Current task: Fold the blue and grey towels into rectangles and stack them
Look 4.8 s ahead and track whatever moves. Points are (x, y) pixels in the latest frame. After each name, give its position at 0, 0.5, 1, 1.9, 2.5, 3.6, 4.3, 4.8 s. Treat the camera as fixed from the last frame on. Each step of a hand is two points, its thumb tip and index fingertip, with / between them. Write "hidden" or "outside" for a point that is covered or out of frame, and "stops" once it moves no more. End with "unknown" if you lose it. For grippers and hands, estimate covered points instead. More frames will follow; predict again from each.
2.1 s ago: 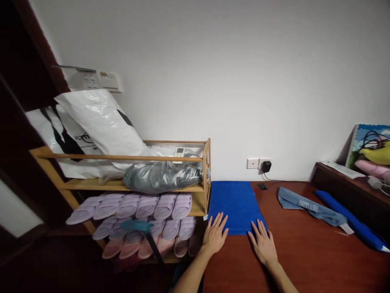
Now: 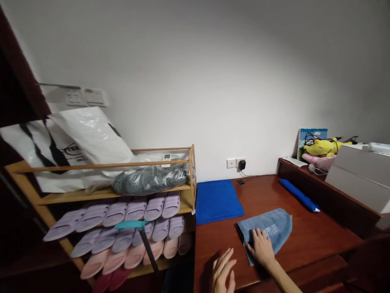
grey-blue towel with lettering: (268, 231) (250, 247) (244, 245) (249, 261) (243, 263) (247, 257) (251, 260) (246, 251)
left hand: (229, 273)/(238, 264) (236, 255)/(231, 234) (236, 234)/(229, 219) (248, 280)/(249, 275) (235, 271)/(238, 261) (226, 284)/(229, 260) (205, 276)/(204, 258) (190, 262)/(192, 246)

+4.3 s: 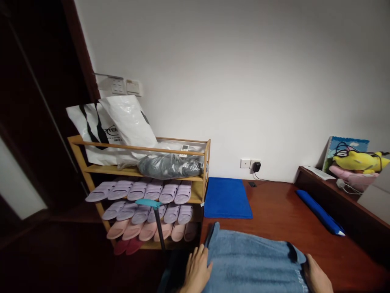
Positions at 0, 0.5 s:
grey-blue towel with lettering: (255, 265) (251, 254)
left hand: (208, 266)/(209, 249) (195, 249)/(199, 234)
right hand: (306, 262)/(303, 257) (306, 248)/(306, 245)

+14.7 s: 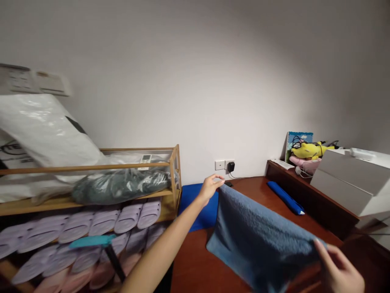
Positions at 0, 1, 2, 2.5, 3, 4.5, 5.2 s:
grey-blue towel with lettering: (259, 240) (225, 253) (216, 254) (214, 239) (211, 244) (215, 260) (215, 257)
left hand: (226, 182)/(224, 181) (165, 216)/(162, 217) (185, 223)/(181, 228) (183, 215)/(184, 214) (198, 226)/(196, 215) (197, 272)/(194, 248) (195, 241)/(192, 227)

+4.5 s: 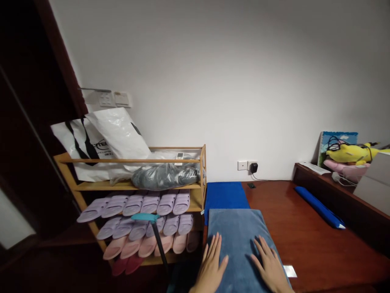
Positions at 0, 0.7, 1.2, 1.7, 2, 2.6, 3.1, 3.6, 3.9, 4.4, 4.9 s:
folded bright blue towel: (226, 197) (226, 197) (228, 219) (225, 214) stops
grey-blue towel with lettering: (239, 251) (239, 249) (247, 269) (246, 253) (249, 255) (246, 248) (245, 243) (244, 236) (239, 231) (235, 222) (234, 225)
left hand: (224, 256)/(221, 235) (221, 230)/(217, 217) (224, 266)/(222, 249) (219, 249)/(216, 242) (215, 239)/(209, 237) (207, 211)/(206, 213) (207, 201)/(205, 204) (211, 188)/(209, 190) (212, 187)/(211, 190) (215, 193)/(213, 193) (226, 213)/(223, 205)
right hand: (254, 257)/(254, 240) (246, 233)/(249, 221) (269, 266)/(267, 252) unknown

